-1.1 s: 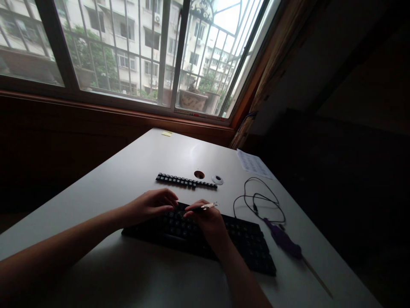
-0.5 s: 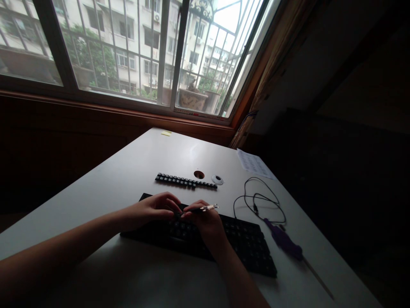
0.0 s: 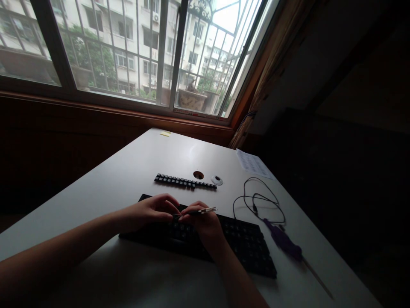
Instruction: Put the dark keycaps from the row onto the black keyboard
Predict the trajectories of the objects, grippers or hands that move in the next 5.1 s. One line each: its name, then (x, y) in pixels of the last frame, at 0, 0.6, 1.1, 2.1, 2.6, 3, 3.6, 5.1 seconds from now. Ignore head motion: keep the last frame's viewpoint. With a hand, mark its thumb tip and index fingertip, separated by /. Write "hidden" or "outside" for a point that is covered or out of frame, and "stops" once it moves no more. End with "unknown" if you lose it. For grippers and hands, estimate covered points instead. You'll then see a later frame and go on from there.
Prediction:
black keycap puller with metal wire ends: (204, 211) (207, 211) (214, 207) (187, 229) (186, 233) (196, 217) (207, 200) (207, 191)
dark keycap: hidden (176, 217) (175, 210) (176, 213) (177, 214) (199, 204) (204, 198) (198, 190)
left hand: (172, 218)/(179, 207) (172, 221)/(179, 207) (173, 211)/(175, 208) (174, 213)/(173, 214) (175, 212)/(176, 215) (168, 201)/(170, 204) (161, 193)/(163, 196) (161, 194)/(163, 197)
right hand: (184, 218)/(184, 216) (188, 217)/(187, 214) (199, 208)/(197, 209) (183, 221)/(178, 213) (182, 222)/(179, 216) (204, 209)/(201, 205) (209, 200)/(206, 198) (206, 192)/(201, 188)

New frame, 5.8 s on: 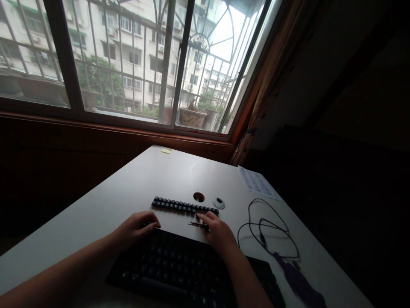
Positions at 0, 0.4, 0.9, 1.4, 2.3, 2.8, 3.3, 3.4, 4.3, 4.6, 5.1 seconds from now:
black keycap puller with metal wire ends: (200, 225) (202, 223) (201, 224) (201, 223) (200, 222) (200, 223) (200, 223) (200, 223) (200, 224) (207, 216) (221, 210)
right hand: (206, 228)/(198, 216) (207, 228)/(199, 213) (206, 229)/(199, 213) (206, 227)/(199, 212) (205, 227)/(199, 212) (205, 228)/(199, 211) (205, 227)/(199, 212) (205, 228)/(199, 212) (204, 227)/(198, 212) (206, 218)/(204, 211) (219, 218)/(218, 220)

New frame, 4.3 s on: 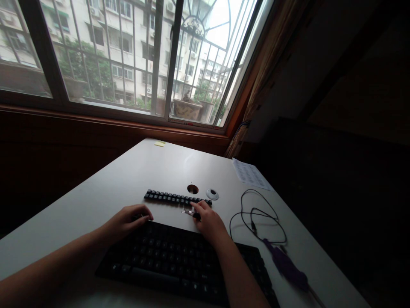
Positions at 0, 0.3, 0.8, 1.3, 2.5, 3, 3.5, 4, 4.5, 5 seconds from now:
black keycap puller with metal wire ends: (193, 215) (199, 207) (211, 200) (199, 232) (204, 226) (194, 233) (191, 238) (193, 239) (200, 234) (200, 230)
dark keycap: hidden hidden hidden hidden hidden hidden (168, 253) (166, 253) (162, 249) (161, 243)
left hand: (149, 217)/(151, 220) (149, 217)/(152, 221) (148, 218)/(151, 221) (148, 219)/(150, 221) (159, 236)/(163, 233) (165, 254)/(171, 242) (165, 257)/(172, 246) (163, 257)/(169, 245) (162, 261)/(163, 244) (160, 247)/(161, 243)
right hand: (197, 218)/(191, 204) (198, 209)/(196, 202) (210, 208)/(209, 210) (196, 240)/(199, 243) (191, 236)/(192, 238) (178, 248)/(177, 248) (176, 250)/(173, 250) (177, 254)/(175, 250) (182, 246)/(181, 246) (190, 239)/(191, 243)

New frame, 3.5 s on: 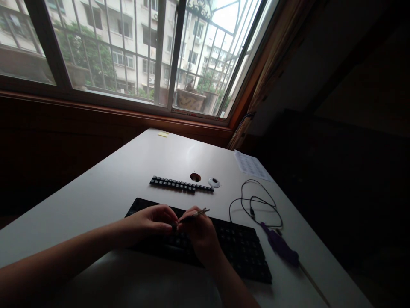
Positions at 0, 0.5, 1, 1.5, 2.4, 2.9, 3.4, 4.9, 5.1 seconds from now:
black keycap puller with metal wire ends: (195, 215) (197, 215) (203, 211) (204, 209) (185, 230) (183, 232) (183, 235) stops
dark keycap: (174, 227) (173, 227) (169, 224) (168, 219) (171, 216) (171, 220) stops
left hand: (172, 230)/(177, 222) (170, 230)/(175, 221) (169, 232)/(170, 220) (167, 221)/(168, 219) (170, 215)/(172, 219) (172, 214)/(174, 221) (170, 221)/(175, 222) (172, 226)/(173, 220) (171, 222)/(176, 218)
right hand: (181, 224)/(179, 224) (183, 226)/(181, 224) (187, 221)/(186, 220) (194, 216)/(195, 220) (180, 225)/(175, 215) (180, 225)/(175, 218) stops

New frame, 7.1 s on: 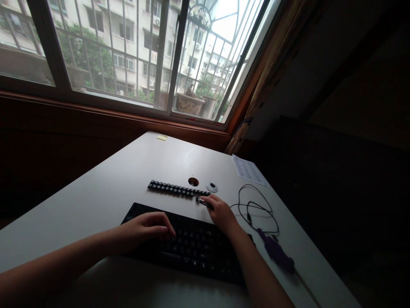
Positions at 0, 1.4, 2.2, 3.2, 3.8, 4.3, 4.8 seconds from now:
black keycap puller with metal wire ends: (206, 203) (208, 203) (208, 206) (201, 211) (202, 211) stops

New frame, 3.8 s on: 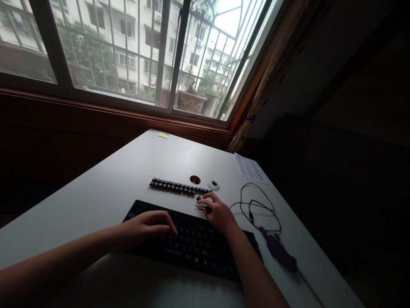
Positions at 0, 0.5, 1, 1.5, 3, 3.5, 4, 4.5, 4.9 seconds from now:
black keycap puller with metal wire ends: (204, 209) (206, 207) (204, 206) (203, 204) (201, 204) (201, 204) (204, 203) (238, 191) (234, 208)
left hand: (171, 230)/(176, 232) (171, 229)/(176, 232) (171, 230)/(176, 232) (172, 230)/(176, 232) (172, 230)/(176, 233) (171, 231)/(176, 233) (172, 231)/(176, 233) (172, 234)/(177, 236) (170, 253)/(179, 256)
right hand: (204, 208)/(198, 203) (207, 207)/(201, 201) (206, 208)/(199, 197) (204, 206)/(199, 193) (203, 207)/(197, 192) (203, 207)/(197, 193) (204, 204)/(200, 193) (231, 194)/(227, 197) (232, 207)/(223, 213)

